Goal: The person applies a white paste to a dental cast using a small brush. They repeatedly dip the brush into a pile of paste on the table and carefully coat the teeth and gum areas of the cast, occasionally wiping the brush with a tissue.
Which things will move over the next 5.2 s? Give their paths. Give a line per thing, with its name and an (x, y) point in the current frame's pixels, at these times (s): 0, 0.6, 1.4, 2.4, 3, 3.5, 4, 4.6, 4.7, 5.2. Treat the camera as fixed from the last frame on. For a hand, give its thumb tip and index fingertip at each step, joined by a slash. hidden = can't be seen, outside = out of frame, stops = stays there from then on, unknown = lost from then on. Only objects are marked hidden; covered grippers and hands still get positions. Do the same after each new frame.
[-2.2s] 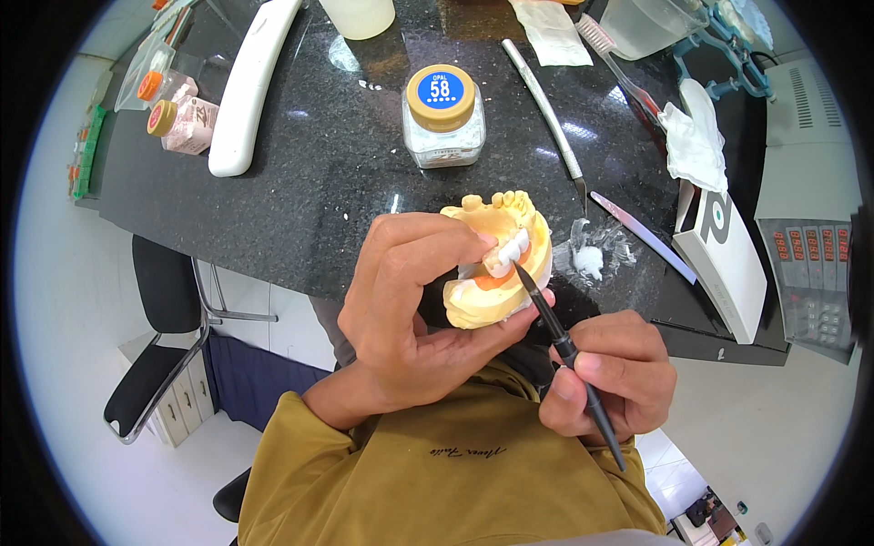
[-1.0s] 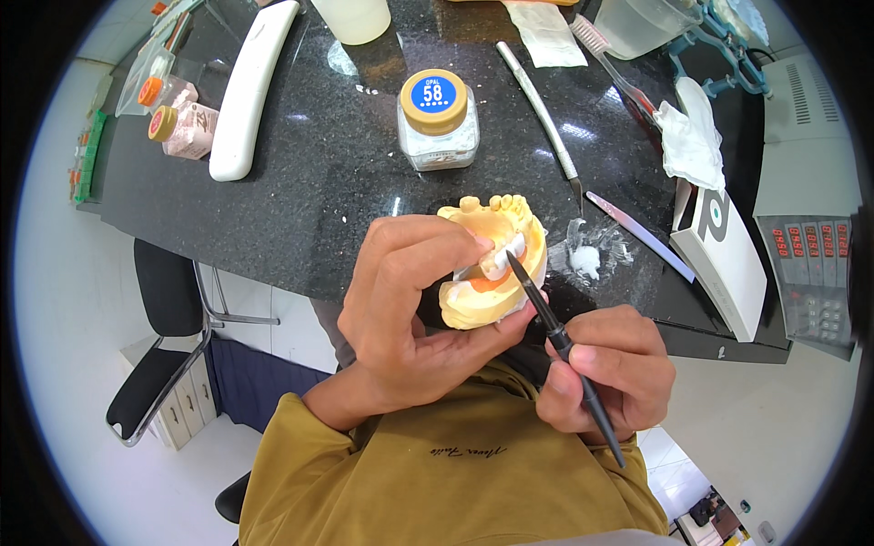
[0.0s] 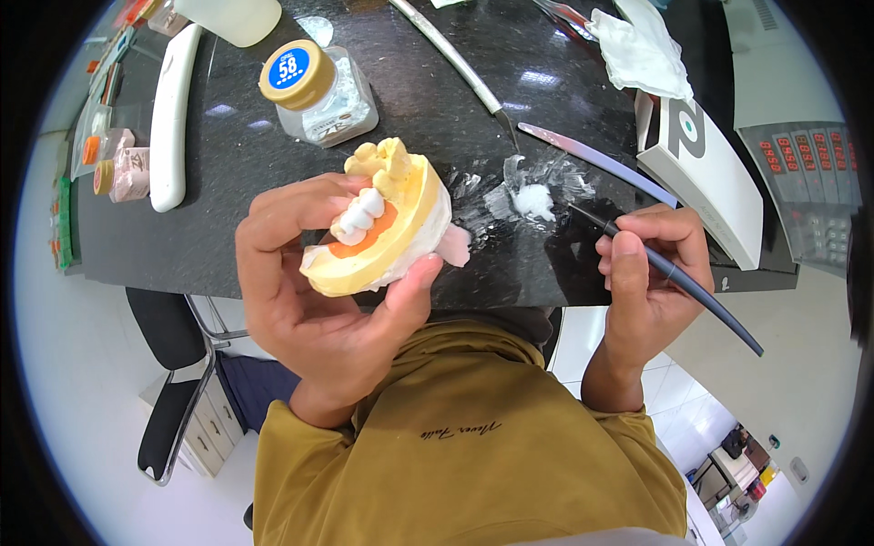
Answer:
yellow dental cast: (376, 225) (376, 224) (400, 225) (400, 229) (397, 229) (396, 230) (398, 229) (412, 227) stops
small black brush: (669, 270) (662, 277) (532, 323) (516, 319) (658, 287) (655, 290) (649, 294) (522, 324) stops
left hand: (431, 264)/(334, 201) (431, 264)/(326, 201) (450, 251)/(367, 213) (452, 257)/(369, 218) (443, 256)/(352, 213) (439, 257)/(351, 211) (443, 259)/(356, 216) (456, 256)/(377, 218) stops
right hand: (618, 233)/(626, 226) (618, 241)/(630, 233) (506, 339)/(552, 321) (496, 339)/(538, 319) (623, 264)/(634, 251) (621, 264)/(629, 252) (634, 286)/(647, 263) (495, 337)/(531, 326) stops

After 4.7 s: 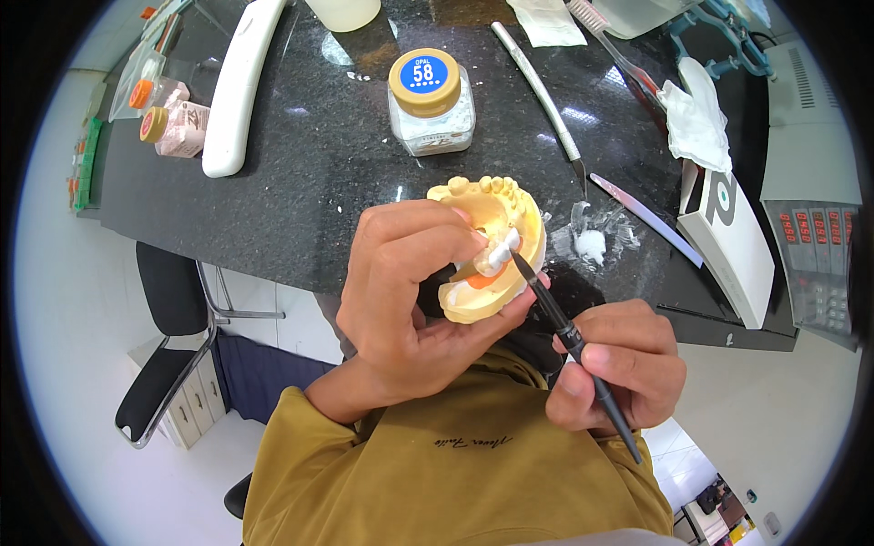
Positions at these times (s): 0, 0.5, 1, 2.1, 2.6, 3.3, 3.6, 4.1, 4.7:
small black brush: (576, 349) (575, 348) (581, 354) (578, 348) (578, 348) (576, 350) (574, 352) (571, 352) (741, 217)
right hand: (548, 358)/(590, 351) (546, 356)/(587, 347) (552, 364)/(592, 355) (548, 359)/(593, 347) (550, 358)/(590, 348) (550, 360)/(589, 347) (547, 361)/(588, 352) (544, 363)/(583, 354) (709, 180)/(727, 135)

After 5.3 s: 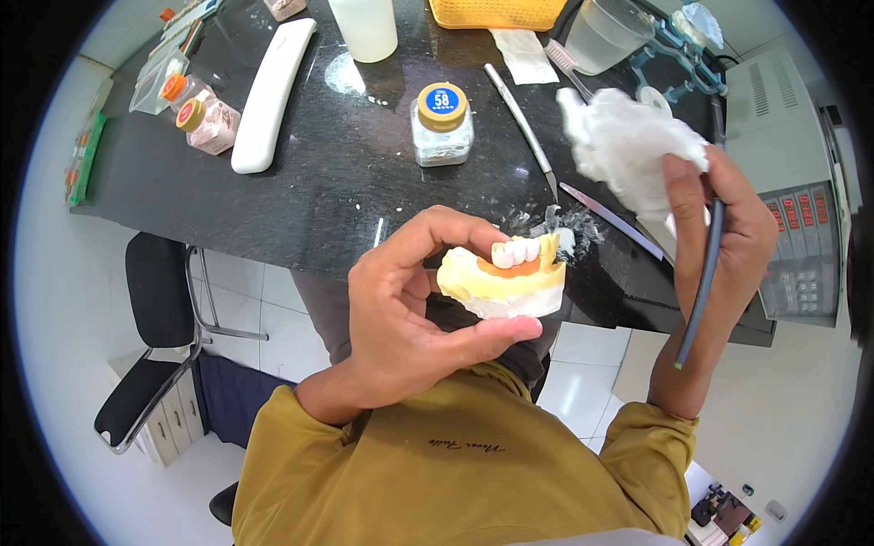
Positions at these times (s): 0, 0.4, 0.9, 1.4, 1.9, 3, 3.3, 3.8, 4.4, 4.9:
yellow dental cast: (505, 277) (517, 288) (504, 295) (523, 279) (517, 267) (470, 208) (467, 209) (468, 213) (481, 215) (476, 218)
small black brush: (714, 239) (665, 273) (642, 268) (748, 235) (780, 244) (639, 302) (648, 303) (647, 300) (573, 306) (585, 315)
crumpled white tissue: (631, 146) (544, 213) (523, 235) (630, 152) (651, 138) stops
left hand: (528, 327)/(503, 243) (540, 343)/(514, 256) (545, 346)/(518, 252) (540, 336)/(520, 252) (532, 324)/(509, 247) (495, 235)/(460, 183) (489, 237)/(457, 184) (488, 238)/(461, 189) (508, 242)/(476, 201) (499, 242)/(474, 200)
right hand: (667, 158)/(675, 145) (595, 257)/(597, 232) (578, 298)/(556, 251) (710, 125)/(683, 111) (789, 167)/(774, 124) (608, 273)/(622, 274) (617, 271)/(628, 276) (614, 271)/(624, 273) (550, 323)/(589, 303) (566, 327)/(609, 303)

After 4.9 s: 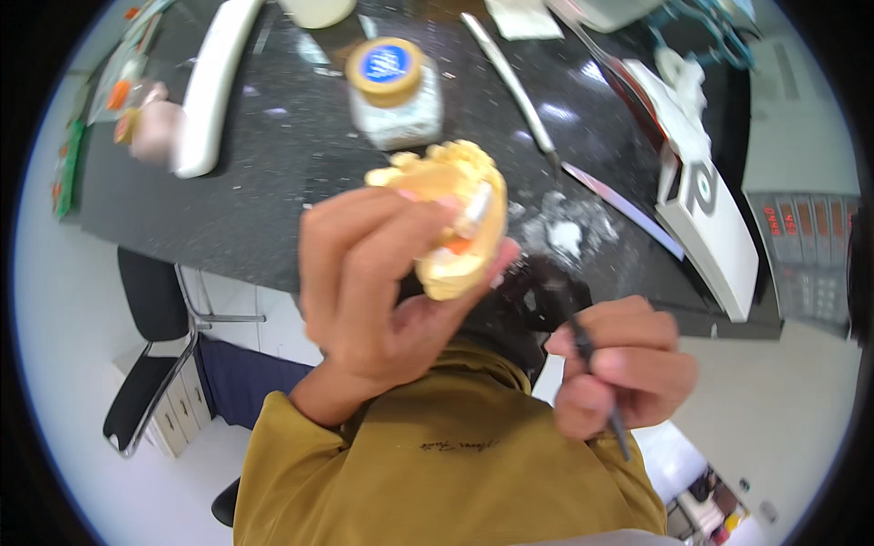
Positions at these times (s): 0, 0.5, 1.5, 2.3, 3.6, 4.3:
small black brush: (587, 355) (669, 311) (668, 314) (665, 340) (556, 335) (553, 337)
left hand: (484, 242)/(442, 200) (471, 249)/(428, 198) (472, 248)/(430, 196) (490, 243)/(452, 201) (495, 253)/(454, 209) (498, 258)/(453, 207)
right hand: (563, 364)/(620, 346) (648, 294)/(656, 283) (645, 295)/(652, 286) (656, 366)/(672, 342) (535, 349)/(573, 342) (532, 349)/(571, 341)

